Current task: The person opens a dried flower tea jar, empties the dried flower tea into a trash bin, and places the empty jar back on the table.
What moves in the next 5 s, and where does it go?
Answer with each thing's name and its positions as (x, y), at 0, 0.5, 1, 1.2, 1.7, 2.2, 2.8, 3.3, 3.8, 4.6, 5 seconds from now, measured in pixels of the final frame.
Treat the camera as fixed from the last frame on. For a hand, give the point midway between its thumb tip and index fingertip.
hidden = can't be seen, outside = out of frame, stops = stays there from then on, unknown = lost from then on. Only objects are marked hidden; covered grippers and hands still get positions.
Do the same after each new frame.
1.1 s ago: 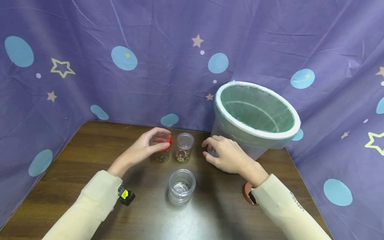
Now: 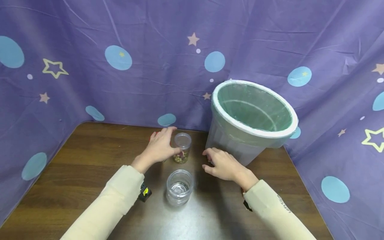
clear plastic jar of dried flower tea: (182, 150) (183, 151) (188, 154) (190, 157) (190, 159) (189, 159) (189, 154) (191, 152) (191, 150) (192, 146) (192, 146)
clear plastic screw lid: (182, 139) (185, 140) (190, 144) (192, 148) (192, 151) (191, 150) (194, 147) (198, 149) (200, 146) (203, 143) (205, 142)
left hand: (174, 139) (181, 142) (184, 146) (186, 150) (187, 155) (184, 158) (186, 154) (189, 154) (191, 151) (192, 148) (193, 147)
right hand: (199, 161) (198, 160) (199, 158) (200, 157) (202, 160) (202, 160) (203, 158) (198, 151) (193, 146) (194, 140) (198, 138)

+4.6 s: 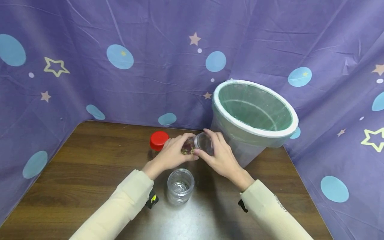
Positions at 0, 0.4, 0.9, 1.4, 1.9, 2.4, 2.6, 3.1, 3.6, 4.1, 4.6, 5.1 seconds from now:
clear plastic jar of dried flower tea: (193, 145) (193, 145) (194, 149) (194, 155) (195, 162) (196, 165) (197, 165) (197, 167) (198, 168) (200, 168) (200, 168) (196, 172)
clear plastic screw lid: (204, 143) (206, 141) (209, 144) (211, 149) (211, 157) (211, 159) (212, 159) (212, 162) (213, 162) stops
left hand: (192, 147) (194, 146) (194, 150) (193, 157) (194, 162) (196, 164) (197, 164) (198, 166) (199, 168) (199, 169) (200, 170) (197, 173)
right hand: (195, 140) (199, 137) (202, 139) (202, 143) (204, 148) (206, 152) (207, 152) (207, 155) (210, 157) (213, 157) (213, 157) (210, 160)

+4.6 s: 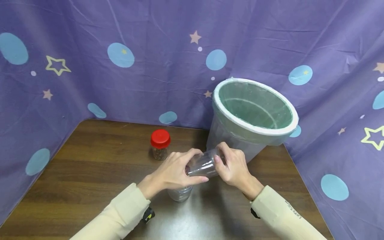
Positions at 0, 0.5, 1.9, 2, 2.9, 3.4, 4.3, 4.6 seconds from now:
clear plastic screw lid: (216, 161) (215, 163) (215, 153) (215, 153) (216, 157) (216, 157) (214, 159) (213, 159)
right hand: (213, 155) (210, 158) (208, 145) (208, 145) (205, 149) (206, 150) (203, 155) (204, 158)

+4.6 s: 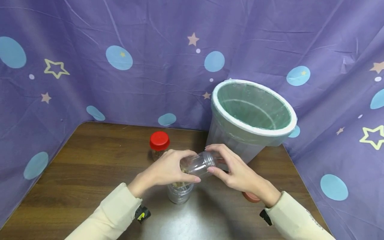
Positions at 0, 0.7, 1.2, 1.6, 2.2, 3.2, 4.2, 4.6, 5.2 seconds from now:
right hand: (203, 160) (204, 160) (209, 148) (206, 155) (202, 153) (203, 163) (202, 162) (207, 150) (205, 158)

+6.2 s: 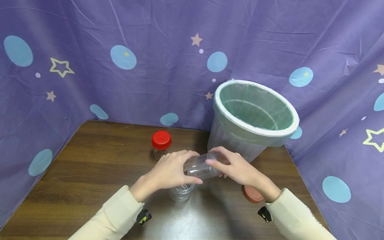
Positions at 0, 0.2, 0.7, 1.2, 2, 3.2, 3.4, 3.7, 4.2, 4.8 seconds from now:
clear plastic screw lid: (217, 163) (217, 162) (217, 160) (218, 163) (217, 162) (224, 160) (222, 160) (223, 166) (228, 175) (232, 177)
left hand: (197, 169) (197, 168) (197, 167) (197, 167) (196, 167) (193, 162) stops
right hand: (204, 158) (204, 159) (206, 158) (207, 154) (203, 156) (215, 155) (215, 159) (215, 165) (218, 174) (223, 177)

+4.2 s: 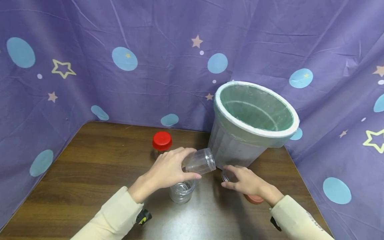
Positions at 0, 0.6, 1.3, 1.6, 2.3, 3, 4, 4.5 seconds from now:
clear plastic screw lid: (228, 175) (232, 178) (231, 180) (230, 180) (228, 183) (226, 187) stops
right hand: (218, 174) (223, 178) (224, 180) (222, 180) (221, 182) (216, 187) stops

